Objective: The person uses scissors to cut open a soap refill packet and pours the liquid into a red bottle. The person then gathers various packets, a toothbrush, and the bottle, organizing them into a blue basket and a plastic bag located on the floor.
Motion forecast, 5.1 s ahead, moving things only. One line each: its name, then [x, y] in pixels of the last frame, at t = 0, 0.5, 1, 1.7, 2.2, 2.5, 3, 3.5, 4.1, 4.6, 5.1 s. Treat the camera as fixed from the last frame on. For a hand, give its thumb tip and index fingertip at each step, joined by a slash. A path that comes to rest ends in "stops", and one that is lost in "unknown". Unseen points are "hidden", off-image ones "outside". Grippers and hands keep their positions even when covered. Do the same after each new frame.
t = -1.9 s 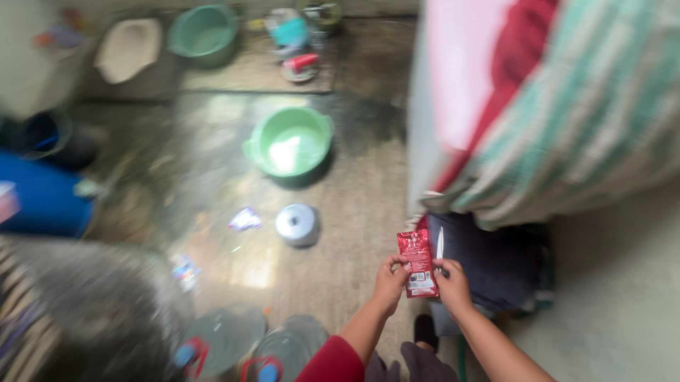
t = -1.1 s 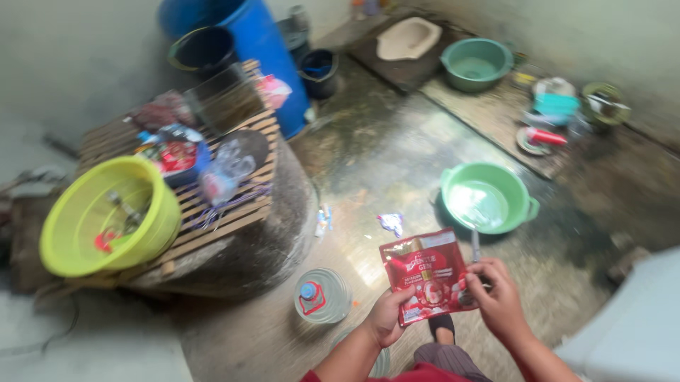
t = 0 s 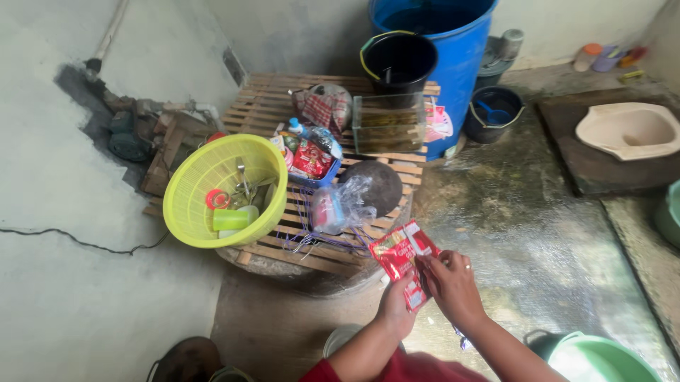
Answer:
black-handled scissors: [425, 267] [410, 201] [432, 171] [412, 163] [402, 163] [397, 160] [393, 159] [394, 164] [390, 169] [374, 176] [359, 182]
red soap refill packet: [408, 261] [386, 199] [372, 163] [348, 124] [356, 137] [354, 140] [353, 141] [351, 140] [343, 141] [323, 152] [320, 170]
left hand: [409, 271]/[419, 264] [387, 203]/[397, 199] [366, 164]/[370, 161] [330, 119]/[350, 108] [343, 132]/[357, 129] [342, 138]/[356, 134] [342, 139]/[357, 135] [342, 138]/[354, 133] [333, 140]/[348, 135] [315, 153]/[327, 146] [313, 169]/[319, 160]
right hand: [428, 275]/[424, 256] [416, 215]/[412, 197] [432, 182]/[423, 175] [419, 174]/[406, 177] [403, 170]/[394, 173] [396, 169]/[388, 172] [393, 167]/[384, 171] [393, 168]/[387, 176] [390, 177]/[386, 182] [375, 187]/[374, 188] [360, 192]/[366, 179]

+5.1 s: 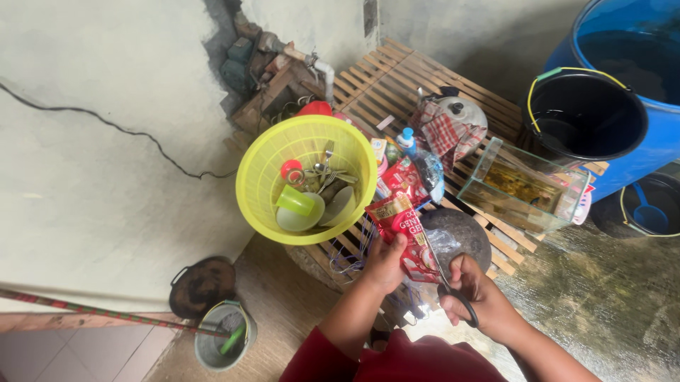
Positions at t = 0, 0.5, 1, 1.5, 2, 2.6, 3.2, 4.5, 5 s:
black-handled scissors: [445, 282] [433, 280] [427, 276] [427, 268] [430, 267] [450, 220] [448, 174] [406, 241] [433, 205]
red soap refill packet: [405, 236] [390, 238] [388, 237] [392, 242] [392, 242] [368, 247] [370, 266] [379, 221] [371, 224]
clear plastic bag: [442, 244] [442, 244] [442, 244] [442, 244] [442, 244] [442, 244] [401, 227] [386, 229] [379, 217]
shiny black plastic bag: [429, 173] [429, 173] [429, 173] [429, 173] [429, 173] [429, 173] [432, 170] [375, 225] [375, 225]
left hand: [398, 236]/[408, 219] [385, 239]/[395, 222] [382, 239]/[388, 220] [392, 244]/[396, 221] [393, 243]/[397, 227] [366, 244]/[352, 227] [365, 269]/[345, 247] [404, 253]/[385, 225] [370, 249]/[374, 237]
right hand: [440, 300]/[455, 281] [427, 295]/[442, 278] [420, 290]/[437, 276] [424, 285]/[440, 266] [426, 282]/[442, 265] [437, 212]/[447, 214] [441, 174]/[451, 168] [399, 246]/[396, 234] [414, 203]/[431, 208]

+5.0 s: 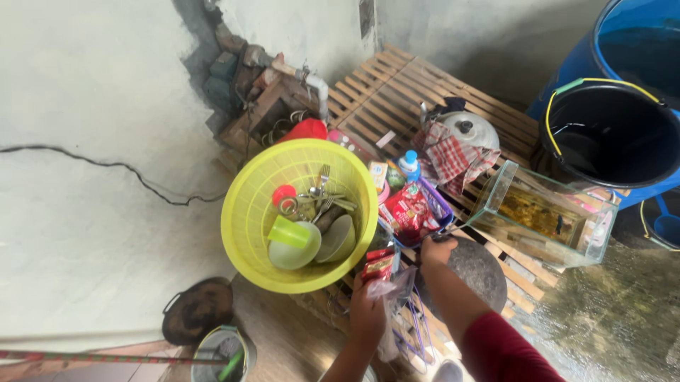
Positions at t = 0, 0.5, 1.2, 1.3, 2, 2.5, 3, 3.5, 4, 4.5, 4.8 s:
black-handled scissors: [444, 232] [441, 228] [475, 264] [489, 274] outside outside outside outside outside outside outside
red soap refill packet: [378, 267] [370, 276] [362, 275] [362, 275] [475, 329] outside outside outside outside outside outside
blue basket of packets: [410, 210] [408, 210] [426, 231] [435, 237] outside outside outside outside outside outside outside
clear plastic bag: [393, 292] [388, 309] [382, 319] [386, 318] outside outside outside outside outside outside outside
left hand: [378, 297]/[382, 282] [373, 305]/[380, 293] [365, 299]/[364, 286] [365, 294]/[368, 291] [508, 355]/[505, 376] outside outside outside outside outside outside
right hand: [423, 230]/[442, 236] [426, 233]/[438, 228] [465, 265]/[471, 254] [477, 273]/[483, 262] outside outside outside outside outside outside outside

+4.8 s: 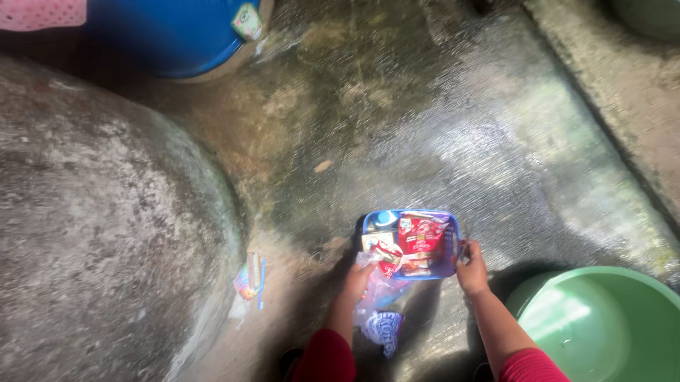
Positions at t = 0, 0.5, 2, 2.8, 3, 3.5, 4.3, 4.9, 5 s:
black-handled scissors: [464, 246] [430, 259] [220, 232] [176, 53] [170, 60] outside [200, 40] [182, 27] [178, 40]
red soap refill packet: [385, 257] [347, 287] [370, 285] stops
blue basket of packets: [410, 245] [338, 248] stops
clear plastic bag: [379, 294] [368, 300] outside hidden hidden hidden hidden hidden hidden
pink toiletry basket: [40, 13] [40, 13] [40, 13] [40, 13] [22, 41] outside [10, 37] [20, 37] [31, 62]
white toiletry tube: hidden hidden hidden [120, 82] [120, 82] [60, 44] [68, 63] [71, 52] [80, 60]
left hand: [373, 265]/[372, 271] [347, 300]/[340, 294] [185, 265]/[220, 241] [165, 135]/[143, 103] [151, 126]/[136, 108] [124, 126]/[108, 113] [117, 114]/[110, 101] [143, 78]/[155, 74] [151, 82]/[149, 75]
right hand: [451, 258]/[462, 243] [411, 265]/[432, 253] [251, 274]/[245, 236] [177, 71]/[173, 50] [164, 76]/[161, 50] [96, 34]/outside [172, 77]/[188, 50] [155, 71]/[168, 34] [160, 78]/[165, 43]

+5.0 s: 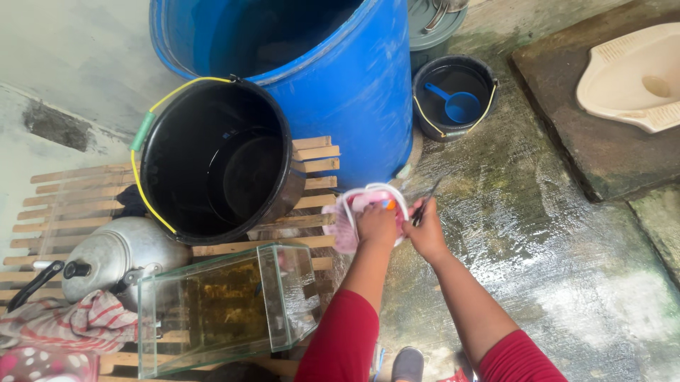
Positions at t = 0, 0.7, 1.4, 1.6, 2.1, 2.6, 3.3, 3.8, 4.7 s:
black-handled scissors: [424, 205] [472, 250] [509, 274] [519, 284] [520, 296] [506, 271] [472, 214] [464, 182] [419, 174]
pink toiletry basket: [369, 218] [405, 248] [437, 270] [448, 280] [453, 286] [436, 264] [394, 226] [391, 205] [368, 207]
small red bottle: hidden hidden hidden hidden [458, 295] [400, 313] [388, 279] [386, 265] [397, 268]
white toiletry tube: [362, 201] [373, 227] [424, 237] [432, 246] [424, 245] [417, 233] [386, 215] [382, 198] [360, 201]
left hand: [395, 220]/[390, 212] [404, 262]/[404, 256] [423, 265]/[424, 265] [437, 272]/[432, 277] [447, 287]/[449, 278] [376, 292]/[372, 281] [359, 246]/[354, 247] [360, 233]/[359, 229] [364, 236]/[347, 230]
right hand: [404, 221]/[417, 206] [444, 259]/[457, 252] [476, 281]/[493, 279] [486, 289]/[505, 287] [489, 301]/[505, 297] [480, 278]/[494, 271] [447, 225]/[460, 217] [440, 196]/[453, 187] [404, 194]/[413, 183]

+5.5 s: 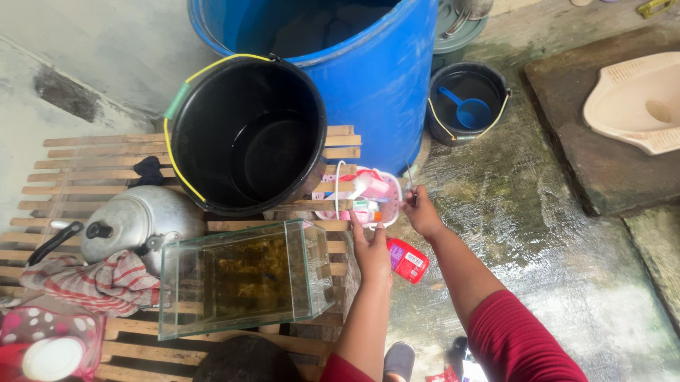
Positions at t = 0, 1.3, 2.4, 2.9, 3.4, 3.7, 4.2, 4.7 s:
black-handled scissors: [411, 191] [522, 243] [525, 229] [614, 291] outside outside outside outside
small red bottle: [406, 261] [493, 251] [497, 229] [569, 292] outside outside outside outside
small pale green packet: [417, 172] [417, 172] [452, 192] [587, 257] hidden hidden hidden hidden
left hand: [381, 226]/[350, 211] [467, 258]/[464, 251] [435, 207]/[438, 203] [530, 277]/[538, 269] outside outside outside outside
right hand: [401, 204]/[409, 197] [500, 258]/[511, 250] [502, 236]/[513, 230] [579, 306]/[596, 294] outside outside outside outside

